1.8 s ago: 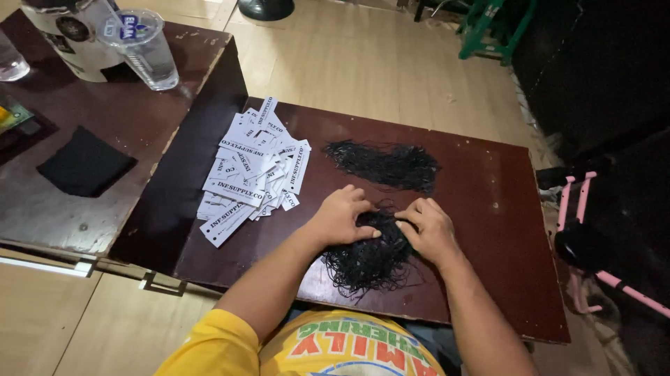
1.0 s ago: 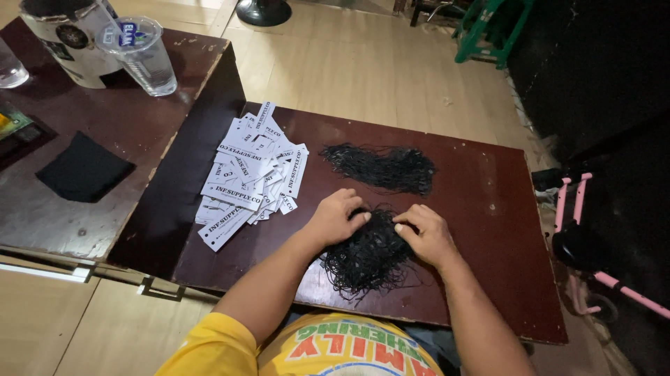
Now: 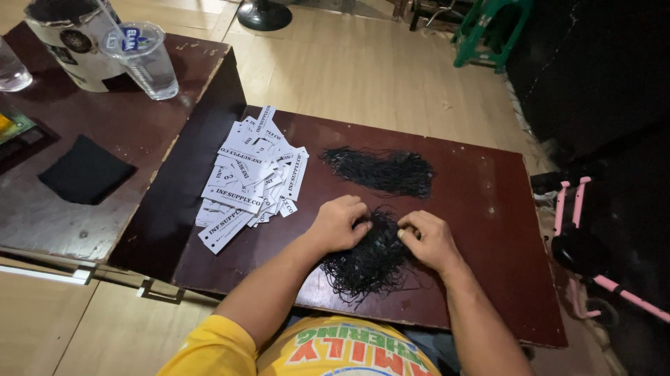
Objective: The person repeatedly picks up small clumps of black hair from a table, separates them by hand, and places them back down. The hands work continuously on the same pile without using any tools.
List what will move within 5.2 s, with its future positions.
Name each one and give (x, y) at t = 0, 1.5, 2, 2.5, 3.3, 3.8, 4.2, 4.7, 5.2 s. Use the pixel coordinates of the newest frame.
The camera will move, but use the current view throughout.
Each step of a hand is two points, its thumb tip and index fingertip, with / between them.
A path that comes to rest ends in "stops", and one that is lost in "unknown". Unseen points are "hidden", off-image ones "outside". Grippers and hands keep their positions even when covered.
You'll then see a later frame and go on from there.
left hand: (372, 225)/(362, 220) (384, 225)/(378, 225) (382, 226)/(380, 218) (382, 224)/(379, 221) (377, 228)/(373, 221) (375, 218)/(378, 217) (378, 219)/(385, 209) (379, 218)/(375, 217) (383, 223)/(381, 222)
right hand: (403, 231)/(399, 226) (383, 231)/(383, 225) (384, 229)/(387, 228) (378, 233)/(384, 225) (389, 229)/(388, 223) (387, 225)/(385, 219) (390, 223)/(390, 222) (392, 219)/(393, 213) (389, 225)/(390, 221)

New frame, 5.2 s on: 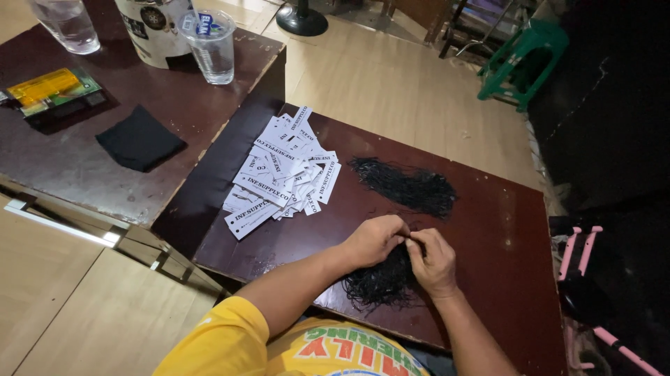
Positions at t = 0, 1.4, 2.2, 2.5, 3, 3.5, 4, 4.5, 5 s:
tangled clump of black strands: (380, 278) (385, 272) (380, 265) stops
single thin black strand: hidden (421, 233) (405, 226) (418, 211) (414, 212) (411, 210) (404, 212) (407, 219) (408, 209)
left hand: (405, 237)/(403, 235) (406, 243)/(400, 242) (391, 223)/(384, 226) (375, 195)/(374, 198) (377, 213)/(371, 211) (372, 209)/(368, 207) (376, 209)/(370, 209) (387, 225)/(384, 224) (366, 199)/(359, 198)
right hand: (410, 239)/(412, 235) (440, 228)/(441, 227) (423, 234)/(417, 231) (469, 223)/(465, 222) (451, 227)/(450, 226) (448, 228)/(447, 226) (429, 230)/(429, 230) (427, 233)/(425, 232) (451, 226)/(451, 224)

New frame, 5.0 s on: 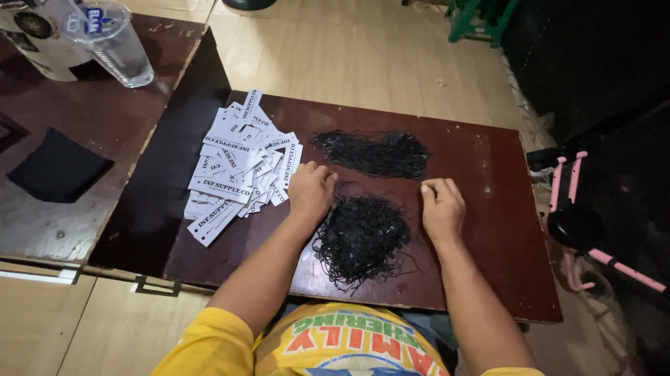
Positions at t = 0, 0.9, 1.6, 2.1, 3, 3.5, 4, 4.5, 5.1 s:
left hand: (335, 177)/(327, 178) (335, 174)/(331, 177) (332, 181)/(326, 176) (323, 174)/(321, 169) (330, 190)/(331, 179) (331, 191)/(328, 185) (335, 186)/(331, 171) (338, 182)/(340, 167) (354, 192)/(357, 179)
right hand: (425, 188)/(424, 186) (421, 190)/(422, 186) (421, 193)/(424, 190) (429, 190)/(428, 186) (427, 198)/(420, 190) (426, 195)/(421, 190) (419, 197)/(420, 189) (422, 193)/(419, 184) (409, 196)/(406, 185)

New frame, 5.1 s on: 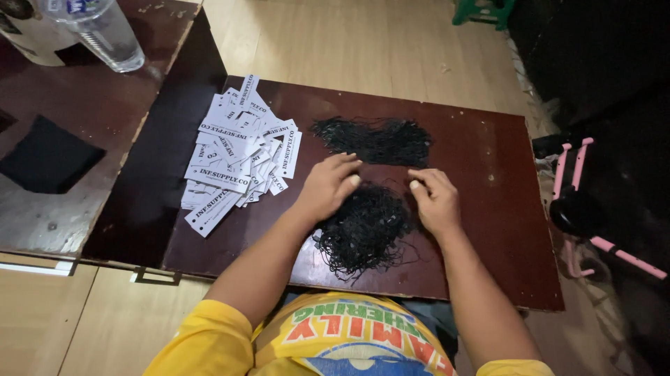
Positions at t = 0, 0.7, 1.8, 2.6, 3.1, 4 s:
left hand: (357, 179)/(360, 165) (361, 193)/(371, 184) (356, 206)/(374, 192) (393, 229)/(397, 183) (388, 211)/(382, 211) (380, 210)/(375, 205)
right hand: (413, 183)/(410, 172) (408, 207)/(407, 202) (403, 202)/(404, 199) (399, 197)/(399, 199) (403, 189)/(403, 188) (435, 176)/(431, 178)

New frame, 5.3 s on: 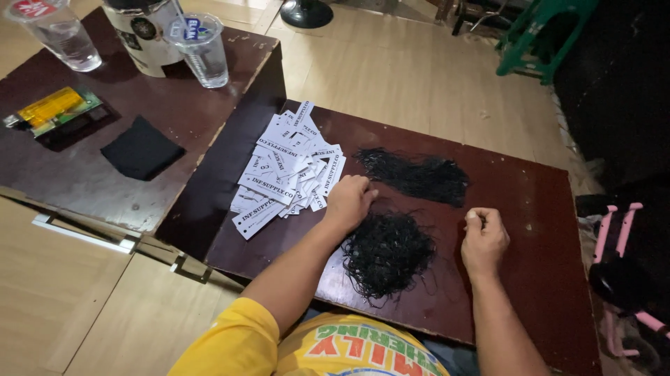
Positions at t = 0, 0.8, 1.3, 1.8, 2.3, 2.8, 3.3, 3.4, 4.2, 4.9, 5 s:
single thin black strand: (422, 208) (414, 198) (411, 202) (410, 201) (414, 199) (411, 198) (414, 193) hidden hidden hidden hidden
left hand: (375, 192)/(366, 193) (370, 192)/(362, 189) (368, 192)/(360, 188) (367, 189)/(360, 187) (359, 186)/(355, 184) (366, 199)/(369, 188) (374, 195)/(370, 175) (375, 194)/(371, 174) (407, 248)/(386, 220) (410, 241)/(409, 212) (412, 251)/(410, 219)
right hand: (474, 215)/(473, 214) (461, 215)/(464, 214) (454, 215)/(459, 214) (454, 214)/(460, 215) (472, 212)/(473, 208) (459, 220)/(455, 213) (447, 214)/(456, 203) (447, 214)/(456, 203) (419, 240)/(421, 230) (428, 227)/(427, 214) (431, 226)/(431, 213)

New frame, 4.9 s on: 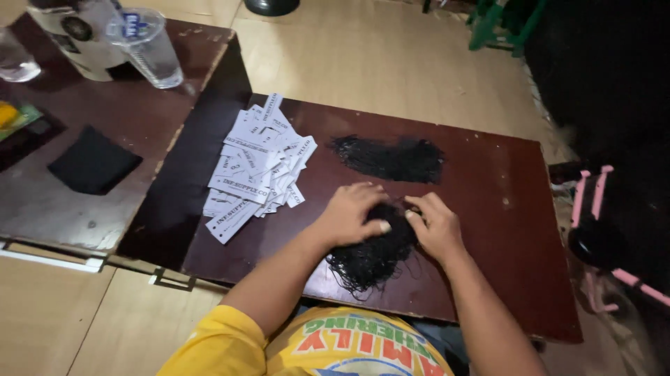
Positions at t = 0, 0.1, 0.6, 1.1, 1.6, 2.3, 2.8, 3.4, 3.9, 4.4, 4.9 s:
left hand: (389, 228)/(387, 199) (392, 237)/(388, 205) (388, 264)/(398, 214) (382, 215)/(374, 207) (391, 223)/(389, 194) (385, 229)/(375, 217) stops
right hand: (407, 212)/(405, 199) (410, 210)/(409, 197) (410, 231)/(405, 215) (410, 227)/(413, 221) (414, 217)/(412, 213) (414, 213)/(410, 209) (416, 214)/(413, 207) (415, 214)/(413, 211) (422, 216)/(410, 206) (421, 213)/(419, 208) (427, 209)/(427, 206)

